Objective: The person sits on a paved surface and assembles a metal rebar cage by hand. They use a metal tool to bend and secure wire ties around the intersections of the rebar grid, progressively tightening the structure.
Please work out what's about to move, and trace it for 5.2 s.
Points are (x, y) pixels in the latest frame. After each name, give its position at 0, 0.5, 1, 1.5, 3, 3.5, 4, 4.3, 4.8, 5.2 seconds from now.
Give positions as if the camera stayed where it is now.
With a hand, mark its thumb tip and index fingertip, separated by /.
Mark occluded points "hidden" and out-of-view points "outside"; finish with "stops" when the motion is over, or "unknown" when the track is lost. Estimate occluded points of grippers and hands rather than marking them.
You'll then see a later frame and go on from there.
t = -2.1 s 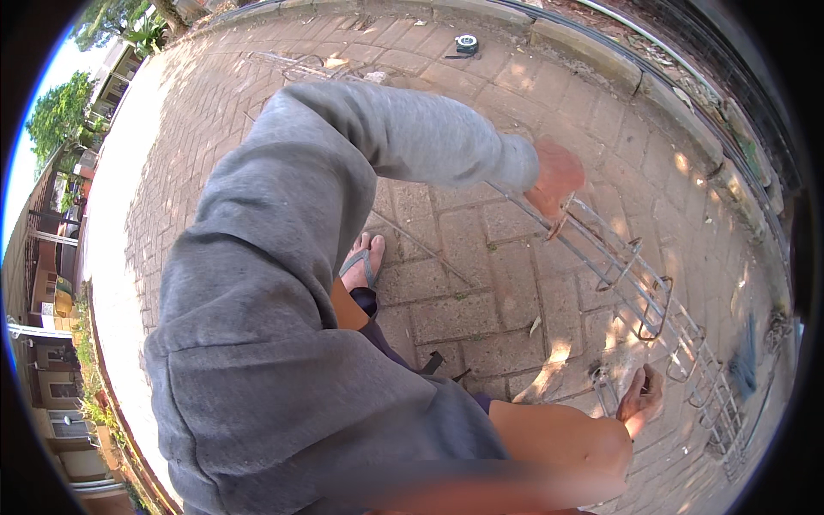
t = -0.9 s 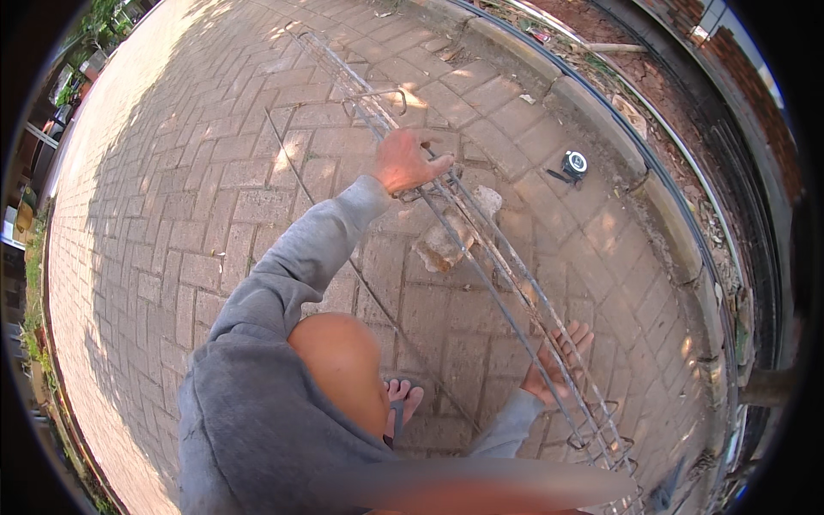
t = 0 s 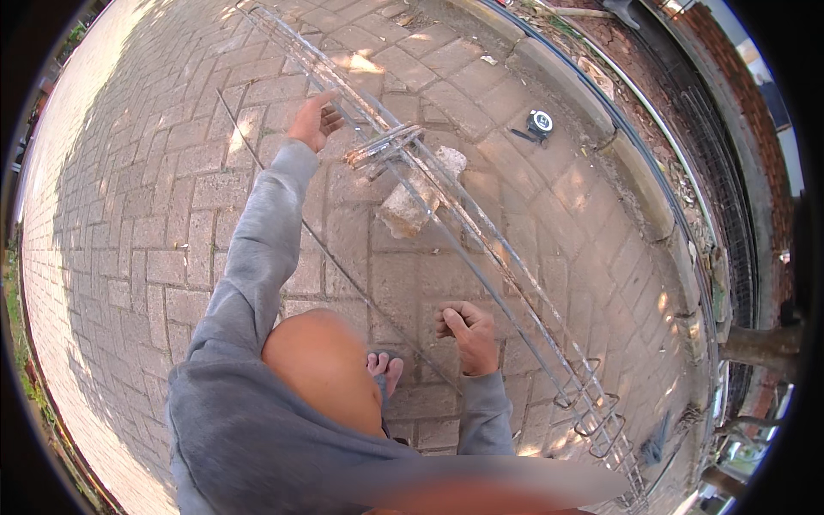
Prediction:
long steel rebar cage: (515, 283) (477, 239) (511, 255) (497, 278) (509, 289) (514, 298) (511, 299) (508, 305) (497, 330) (533, 323)
broken concrete block: (422, 191) (422, 191) (422, 191) (422, 191) (449, 219) (436, 194) (422, 201) (411, 203) stops
bunch of steel stirrups: (384, 147) (375, 157) (405, 161) (537, 345) (542, 356) stops
left hand: (336, 90)/(341, 96) (363, 101)/(380, 94) (353, 91)/(373, 74) (347, 109)/(360, 88) (337, 117)/(355, 85) (331, 113)/(349, 80) (340, 115)/(356, 84) (345, 122)/(361, 93) (328, 106)/(343, 102) (451, 199)/(457, 143)
right hand: (458, 305)/(452, 297) (405, 147)/(393, 132) (452, 157)/(432, 144) (556, 337)/(549, 329) (461, 235)/(469, 257) (422, 228)/(464, 214) (378, 219)/(436, 229) (358, 215)/(421, 224) (386, 363)/(392, 345) (573, 412)/(575, 415)

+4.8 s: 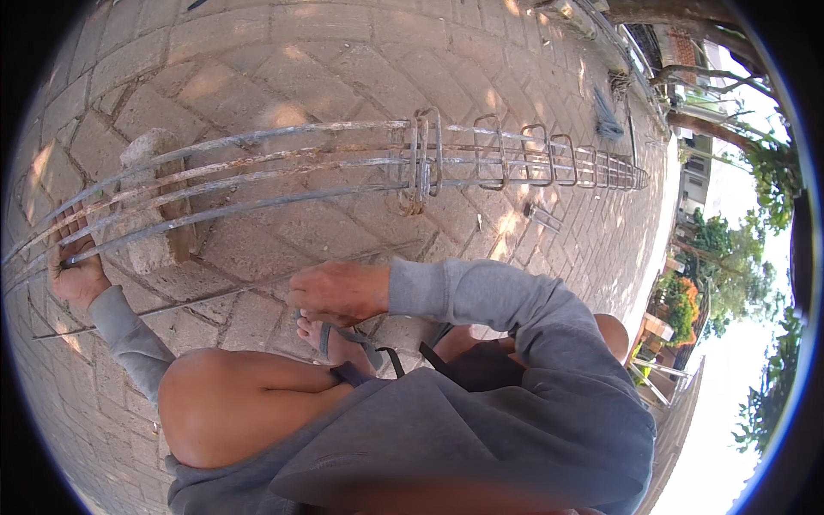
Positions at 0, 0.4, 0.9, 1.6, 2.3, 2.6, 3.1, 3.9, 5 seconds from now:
long steel rebar cage: (367, 157) (391, 120) stops
bunch of steel stirrups: (417, 161) (417, 161) (408, 157) (221, 184) hidden hidden hidden hidden hidden
rusty rectangular stirrup: (435, 152) (435, 152) (496, 154) stops
left hand: (51, 243)/(53, 218) (162, 173)/(99, 142) (402, 193)/(448, 105) (252, 225)/(258, 103) (390, 189)/(423, 95) (393, 186)/(414, 95) (400, 173)/(429, 88) (287, 132)/(274, 130) (400, 181)/(422, 103)
right hand: (314, 315)/(298, 299) (512, 172)/(515, 171) (486, 175)/(487, 173) (453, 231)/(451, 226) (518, 183)/(519, 181) (521, 179)/(524, 175) (434, 241)/(432, 236) (421, 253)/(420, 248) (422, 261)/(420, 255)

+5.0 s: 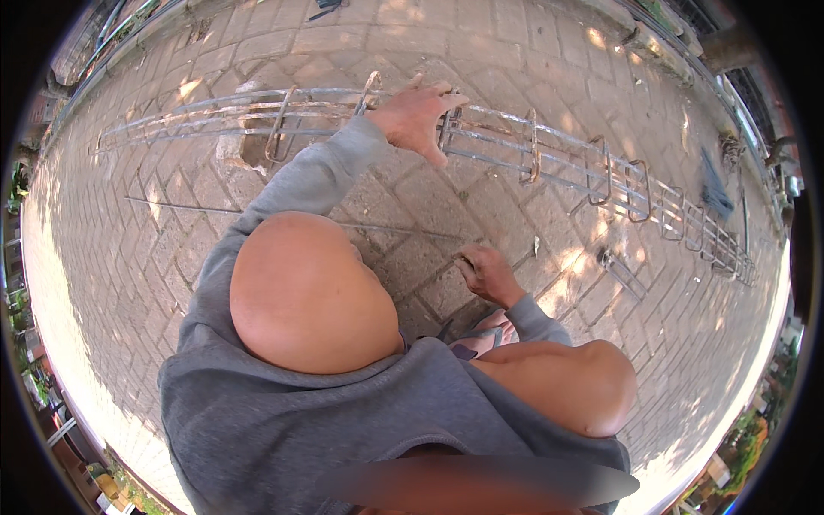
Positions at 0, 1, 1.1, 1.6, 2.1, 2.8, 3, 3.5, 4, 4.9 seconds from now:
rusty rectangular stirrup: (530, 145) (530, 145) (530, 145) (530, 145) (530, 145) (530, 145) (530, 145) (517, 152) stops
left hand: (436, 161)/(465, 97) (280, 102)/(270, 99) (284, 98)/(273, 95) (289, 116)/(279, 86) (349, 147)/(377, 77) (427, 157)/(458, 72) (497, 177)/(540, 107) (507, 175)/(534, 111) (501, 173)/(530, 111) (498, 172)/(529, 108)
right hand: (457, 262)/(458, 257) (454, 262)/(455, 256) (456, 263)/(457, 257) (460, 266)/(461, 258) (465, 273)/(462, 262) (536, 220)/(536, 221) (508, 220)/(508, 219) (591, 201)/(605, 197) (634, 200)/(636, 203) (668, 228)/(673, 226)

